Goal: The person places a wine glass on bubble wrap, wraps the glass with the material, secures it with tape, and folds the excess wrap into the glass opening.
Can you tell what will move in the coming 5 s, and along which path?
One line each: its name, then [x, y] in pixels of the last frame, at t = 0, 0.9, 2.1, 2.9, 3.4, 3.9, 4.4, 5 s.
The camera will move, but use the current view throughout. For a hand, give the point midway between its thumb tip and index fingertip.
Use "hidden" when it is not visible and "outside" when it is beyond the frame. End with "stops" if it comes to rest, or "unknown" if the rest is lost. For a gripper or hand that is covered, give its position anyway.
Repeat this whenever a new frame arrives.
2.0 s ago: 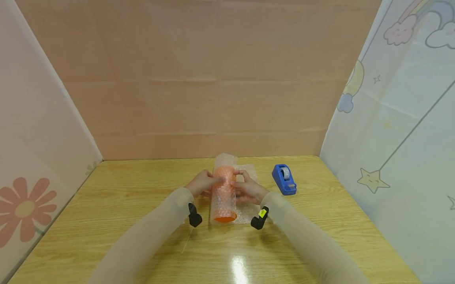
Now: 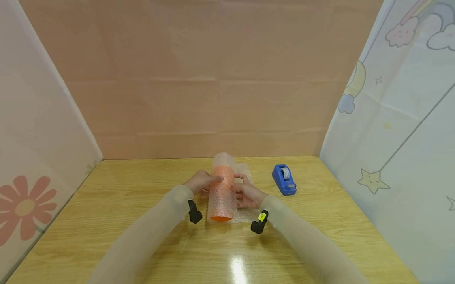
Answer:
right hand: [235, 181] [235, 187] [233, 188] [235, 188] [237, 190] stops

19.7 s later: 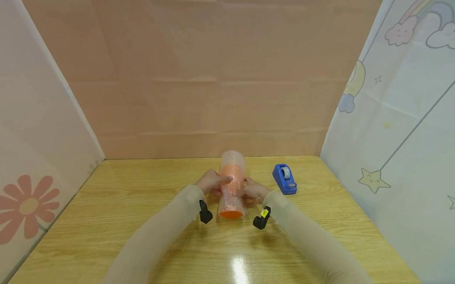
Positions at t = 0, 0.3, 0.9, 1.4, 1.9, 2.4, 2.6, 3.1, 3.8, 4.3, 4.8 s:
left hand: [231, 184] [231, 184] [230, 184] [230, 184] [228, 185] [224, 185] [222, 181] [227, 175] [225, 178] [223, 178] [221, 178]

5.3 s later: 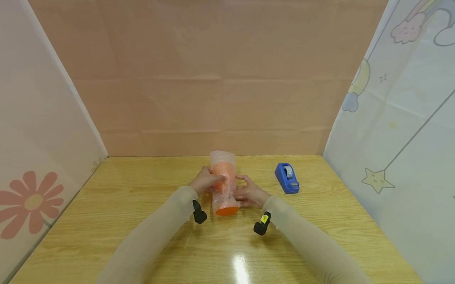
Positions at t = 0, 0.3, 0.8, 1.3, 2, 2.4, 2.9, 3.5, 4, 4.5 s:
right hand: [237, 186] [236, 185] [234, 183] [232, 183] [231, 184] [230, 183] [232, 182] [233, 174] stops

